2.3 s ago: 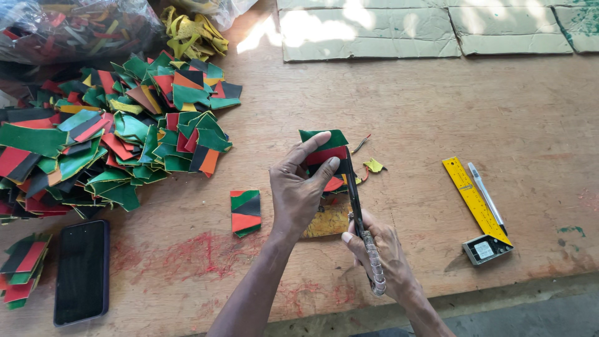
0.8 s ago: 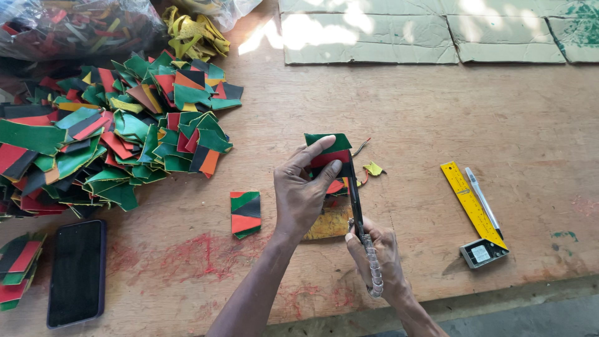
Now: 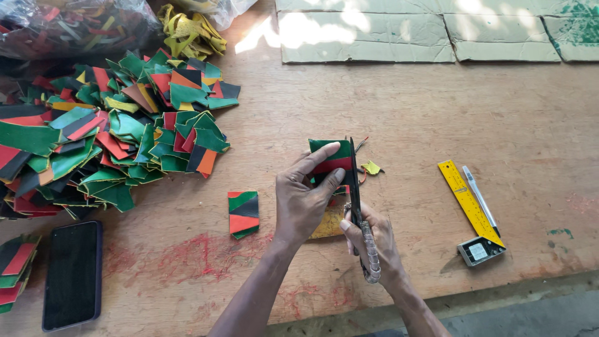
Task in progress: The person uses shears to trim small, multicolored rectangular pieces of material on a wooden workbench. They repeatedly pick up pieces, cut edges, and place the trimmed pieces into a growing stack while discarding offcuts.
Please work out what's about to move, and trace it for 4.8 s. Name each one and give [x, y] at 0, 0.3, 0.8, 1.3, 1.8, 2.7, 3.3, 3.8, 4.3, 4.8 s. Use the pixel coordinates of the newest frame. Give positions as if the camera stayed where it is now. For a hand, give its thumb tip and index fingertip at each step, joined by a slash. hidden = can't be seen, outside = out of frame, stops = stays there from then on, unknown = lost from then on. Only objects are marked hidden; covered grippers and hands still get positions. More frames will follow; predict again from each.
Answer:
black shears with wrapped handle: [357, 203] [356, 204] [356, 206] [360, 201] [363, 199] [408, 180] [408, 178] [400, 172] stops
green, red and black striped piece: [331, 162] [331, 164] [332, 165] [337, 170] [339, 176] [358, 194] [356, 190] [352, 198] stops
left hand: [344, 173]/[339, 145] [344, 173]/[339, 146] [344, 174]/[338, 146] [349, 183]/[345, 154] [350, 184]/[340, 151] [344, 188]/[347, 179] [336, 178]/[332, 174] [350, 187]/[352, 177] [350, 190]/[354, 175] [356, 190]/[358, 182]
right hand: [342, 222]/[346, 226] [344, 224]/[346, 231] [343, 222]/[346, 231] [345, 218]/[349, 226] [347, 221]/[347, 229] [365, 207]/[380, 208] [369, 204]/[383, 200] [365, 196]/[381, 195] [364, 196]/[379, 194] [368, 191]/[380, 189]

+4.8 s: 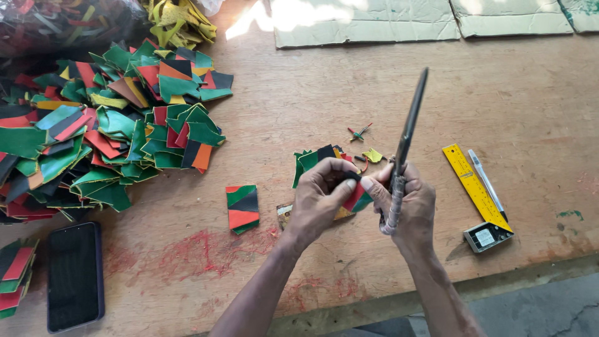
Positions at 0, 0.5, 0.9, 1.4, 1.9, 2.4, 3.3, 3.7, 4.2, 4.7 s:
black shears with wrapped handle: [401, 159] [387, 171] [375, 155] stops
green, red and black striped piece: [354, 194] [346, 183] [355, 195] [352, 190] [355, 193] [357, 195] [355, 185] [356, 185] [352, 197] [350, 203]
left hand: [355, 182]/[357, 173] [336, 174]/[336, 163] [348, 180]/[350, 171] [340, 177]/[341, 168] [346, 182]/[345, 173] [348, 184]/[348, 179] [345, 180]/[348, 166] [345, 181]/[347, 167] [343, 178]/[345, 171] [349, 183]/[349, 168]
right hand: [367, 182]/[380, 180] [387, 191]/[398, 182] [370, 184]/[359, 175] [351, 186]/[355, 173] [357, 182]/[359, 180] [356, 180]/[358, 181] [366, 179]/[366, 175] [366, 178]/[364, 174] [357, 187]/[356, 181] [354, 189]/[354, 188]

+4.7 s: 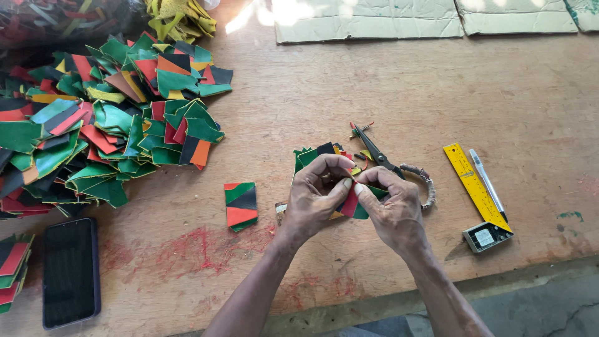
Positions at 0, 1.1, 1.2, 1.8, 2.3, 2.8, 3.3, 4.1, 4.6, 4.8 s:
black shears with wrapped handle: [383, 163] [385, 173] [384, 175] [372, 217] [365, 216] [361, 212] stops
green, red and black striped piece: [352, 200] [334, 164] [331, 161] [319, 149] [331, 136] [330, 134] [327, 137] stops
left hand: [351, 180]/[352, 165] [342, 170]/[338, 150] [339, 172]/[334, 149] [331, 164]/[324, 142] [346, 154]/[337, 127] [345, 153]/[338, 126] [341, 154]/[334, 128] stops
right hand: [356, 187]/[357, 186] [393, 210]/[405, 199] [393, 211]/[407, 202] [358, 236]/[364, 234] [349, 231]/[351, 225] [348, 226]/[354, 226] [346, 227]/[350, 226] stops

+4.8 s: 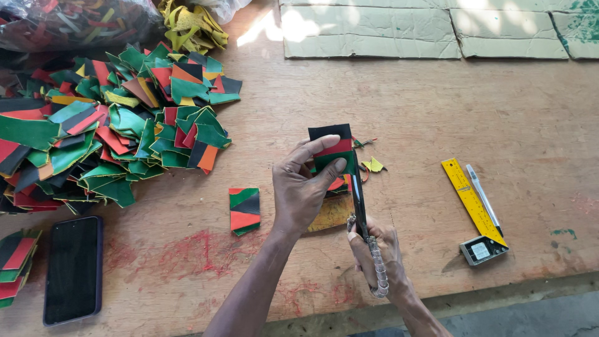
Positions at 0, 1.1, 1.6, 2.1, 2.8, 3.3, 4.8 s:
black shears with wrapped handle: [360, 215] [364, 204] [363, 204] [364, 199] [367, 195] [379, 181] [397, 193]
green, red and black striped piece: [332, 148] [342, 154] [340, 155] [344, 159] [351, 167] [254, 210] [245, 210]
left hand: [345, 164]/[338, 138] [353, 170]/[348, 144] [353, 172]/[347, 146] [357, 176]/[352, 143] [360, 181]/[358, 153] [257, 209]/[253, 181] [323, 191]/[315, 162]
right hand: [350, 231]/[350, 237] [348, 218]/[353, 223] [351, 217]/[354, 228] [348, 216]/[350, 221] [355, 208]/[355, 217] [380, 205]/[395, 196] [396, 216]/[396, 207]

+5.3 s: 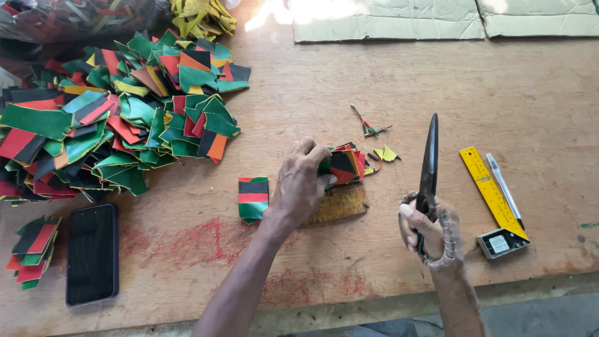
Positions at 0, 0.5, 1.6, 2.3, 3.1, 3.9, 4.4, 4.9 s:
black shears with wrapped handle: [428, 189] [393, 204] [363, 207] [364, 208] [363, 207] [369, 201] [368, 198] [378, 196]
green and black piece with red triangle: [337, 167] [334, 156] [331, 148] [331, 150] [333, 152] [340, 163] [341, 163] [340, 155]
left hand: [331, 179]/[329, 158] [337, 163]/[314, 121] [344, 158]/[339, 136] [344, 159]/[340, 136] [345, 162]/[342, 139] [355, 173]/[353, 148] [355, 174]/[353, 148] [339, 154]/[327, 149]
right hand: [405, 210]/[410, 216] [376, 228]/[375, 220] [347, 225]/[354, 227] [353, 227]/[356, 230] [354, 224]/[358, 232] [356, 219]/[357, 223] [355, 213]/[360, 228] [360, 213]/[364, 221]

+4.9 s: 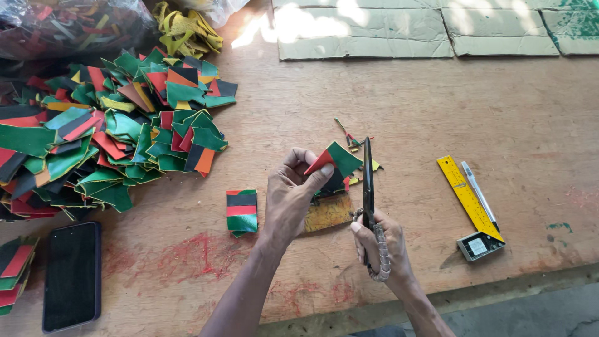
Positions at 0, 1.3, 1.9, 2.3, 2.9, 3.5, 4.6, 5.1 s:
black shears with wrapped handle: [369, 205] [352, 216] [351, 215] [351, 215] [351, 215] [351, 215] [353, 206] [352, 204]
green and black piece with red triangle: [332, 167] [320, 161] [320, 161] [319, 161] [320, 161] [320, 161] [327, 165] [328, 165]
left hand: [331, 166]/[319, 161] [337, 172]/[322, 139] [337, 172]/[322, 138] [336, 171]/[322, 141] [335, 171]/[323, 140] [335, 172]/[323, 140] [341, 176]/[331, 144] [341, 178]/[331, 144]
right hand: [353, 222]/[356, 230] [343, 239]/[347, 238] [342, 236]/[344, 239] [342, 234]/[344, 239] [342, 233]/[344, 242] [343, 235]/[343, 239] [345, 224]/[344, 229] [340, 224]/[343, 231]

